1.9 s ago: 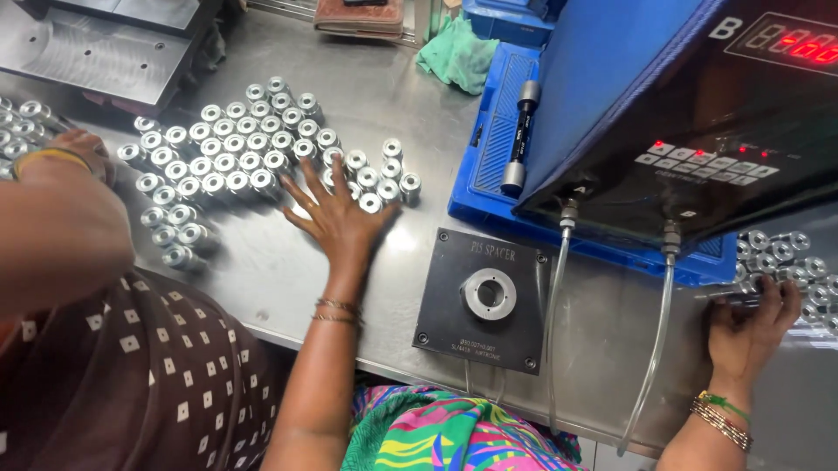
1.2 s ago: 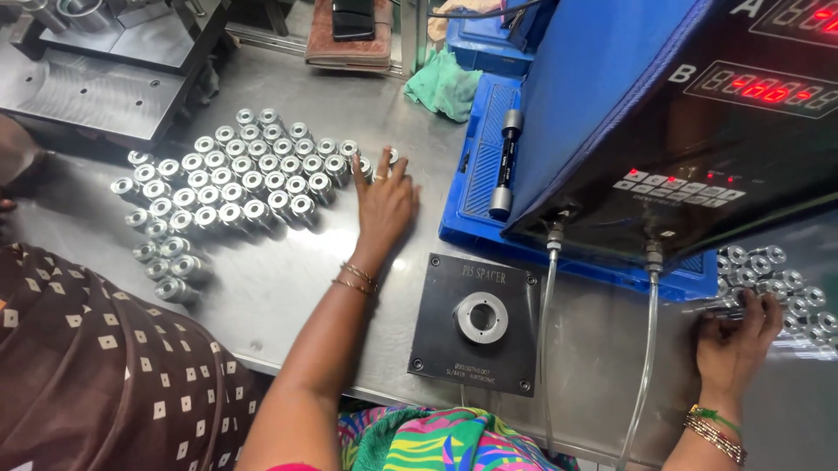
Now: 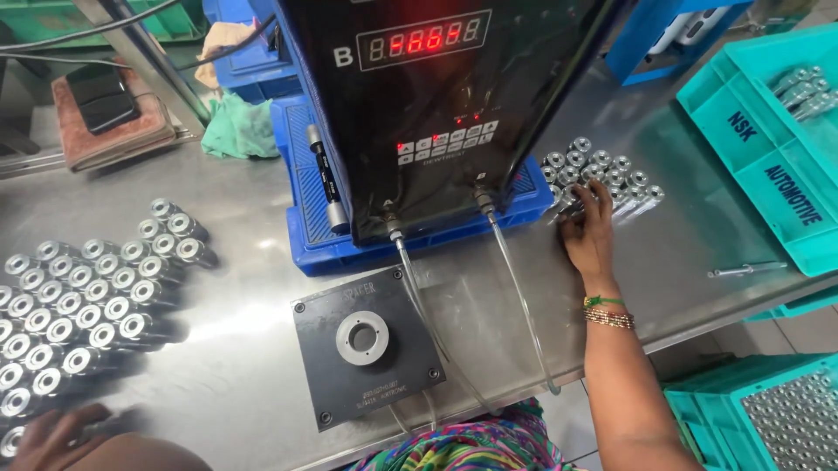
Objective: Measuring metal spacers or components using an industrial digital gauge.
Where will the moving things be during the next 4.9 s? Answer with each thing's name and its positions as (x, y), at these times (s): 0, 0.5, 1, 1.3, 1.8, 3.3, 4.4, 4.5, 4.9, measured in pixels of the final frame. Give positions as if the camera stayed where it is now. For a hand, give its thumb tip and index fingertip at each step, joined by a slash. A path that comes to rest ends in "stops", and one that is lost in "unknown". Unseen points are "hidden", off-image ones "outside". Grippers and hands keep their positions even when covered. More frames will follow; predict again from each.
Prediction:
steel cylindrical spacer: hidden hidden (571, 213) (584, 226) (381, 334) (354, 365) (342, 365) (340, 365) (354, 355)
right hand: (565, 219)/(575, 187) (562, 220)/(574, 187) (553, 220)/(570, 196) (559, 228)/(575, 209) (373, 358)/(364, 311) (366, 375)/(344, 337) (340, 355)/(332, 332) (372, 339)/(362, 314) (564, 195)/(558, 175)

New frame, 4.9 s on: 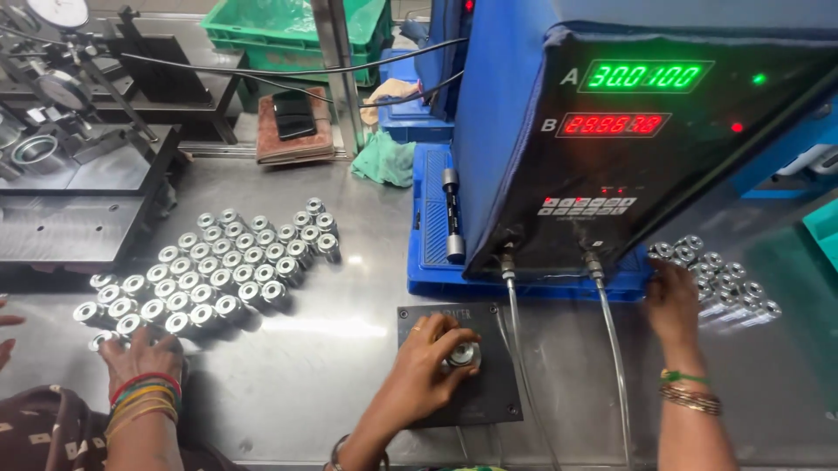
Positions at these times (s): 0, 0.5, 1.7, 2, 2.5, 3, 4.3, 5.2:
steel cylindrical spacer: (462, 353) (468, 364) (323, 330) (301, 332) (262, 335) stops
steel cylindrical spacer: hidden hidden (460, 359) (448, 371) (462, 374) (465, 369) (279, 323) (274, 333)
steel cylindrical spacer: hidden hidden hidden hidden (682, 293) hidden (479, 341) (488, 345)
left hand: (473, 369)/(469, 336) (469, 374)/(477, 350) (349, 327)/(324, 324) (309, 331)/(284, 315) (483, 386)/(467, 357) (479, 379)/(474, 353) (297, 327)/(281, 318) (489, 364)/(476, 334)
right hand: (657, 280)/(654, 260) (644, 294)/(652, 270) (448, 376)/(450, 339) (439, 391)/(426, 355) (665, 287)/(670, 274) (666, 307)/(682, 296) (451, 373)/(439, 338) (682, 288)/(693, 276)

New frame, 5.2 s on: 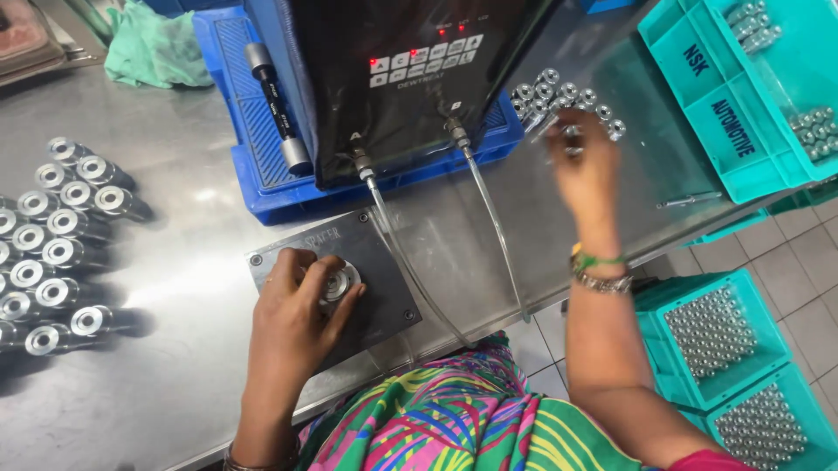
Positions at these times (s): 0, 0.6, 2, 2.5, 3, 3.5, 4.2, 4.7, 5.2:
steel cylindrical spacer: (334, 283) (340, 292) hidden (104, 325) stops
steel cylindrical spacer: (572, 139) (560, 154) (310, 313) (334, 295) (332, 309) (330, 317) (334, 307) stops
handful of steel spacers: hidden hidden hidden (579, 122) (579, 122) (576, 122) (495, 238) stops
handful of steel spacers: hidden hidden hidden (533, 100) (533, 100) (533, 100) (526, 100) (525, 138) (499, 210)
left hand: (359, 288)/(334, 260) (365, 295)/(342, 263) (175, 284)/(146, 287) (366, 299)/(335, 279) (351, 315)/(351, 298) (347, 312)/(348, 291) (352, 304)/(351, 284) stops
right hand: (542, 138)/(550, 122) (546, 158)/(559, 140) (310, 340)/(283, 303) (505, 160)/(512, 140) (565, 138)/(586, 110) (572, 103)/(578, 105) (523, 90)/(525, 82) (516, 111)/(515, 114) (490, 223)/(505, 191)

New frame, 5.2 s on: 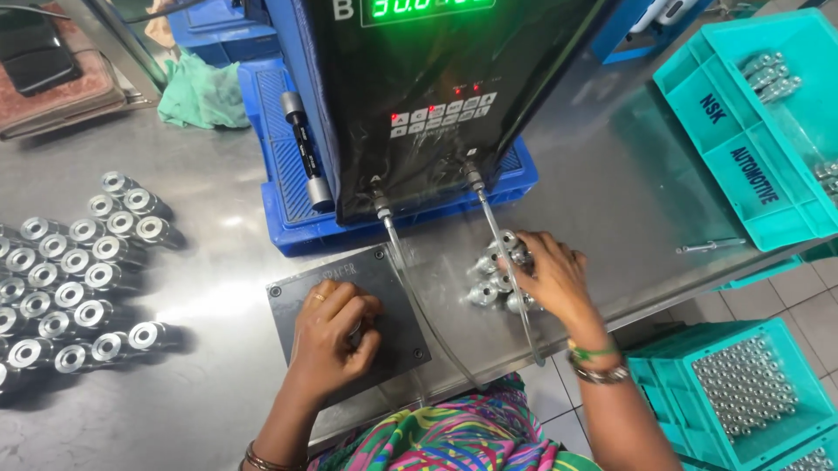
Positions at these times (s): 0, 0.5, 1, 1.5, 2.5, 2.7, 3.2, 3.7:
steel cylindrical spacer: (354, 335) (356, 342) (357, 337) (353, 321) (348, 316) (321, 316) (190, 341) hidden
steel cylindrical spacer: hidden (546, 308) (535, 290) (526, 293) (594, 274) (569, 271) (324, 337) (318, 337)
handful of steel spacers: (501, 283) (499, 291) (489, 287) (483, 269) stops
handful of steel spacers: (516, 251) (536, 266) (525, 244) (530, 229) stops
left hand: (369, 331)/(371, 314) (373, 332)/(373, 316) (382, 338)/(366, 319) (362, 340)/(364, 305) (365, 334)/(349, 292) (349, 325)/(314, 289) (220, 339)/(193, 325) (233, 326)/(211, 323)
right hand: (507, 264)/(522, 234) (503, 322)/(556, 260) (501, 292)/(545, 246) (509, 299)/(532, 271) (574, 281)/(603, 252) (539, 287)/(575, 237) (326, 357)/(309, 304) (318, 363)/(297, 315)

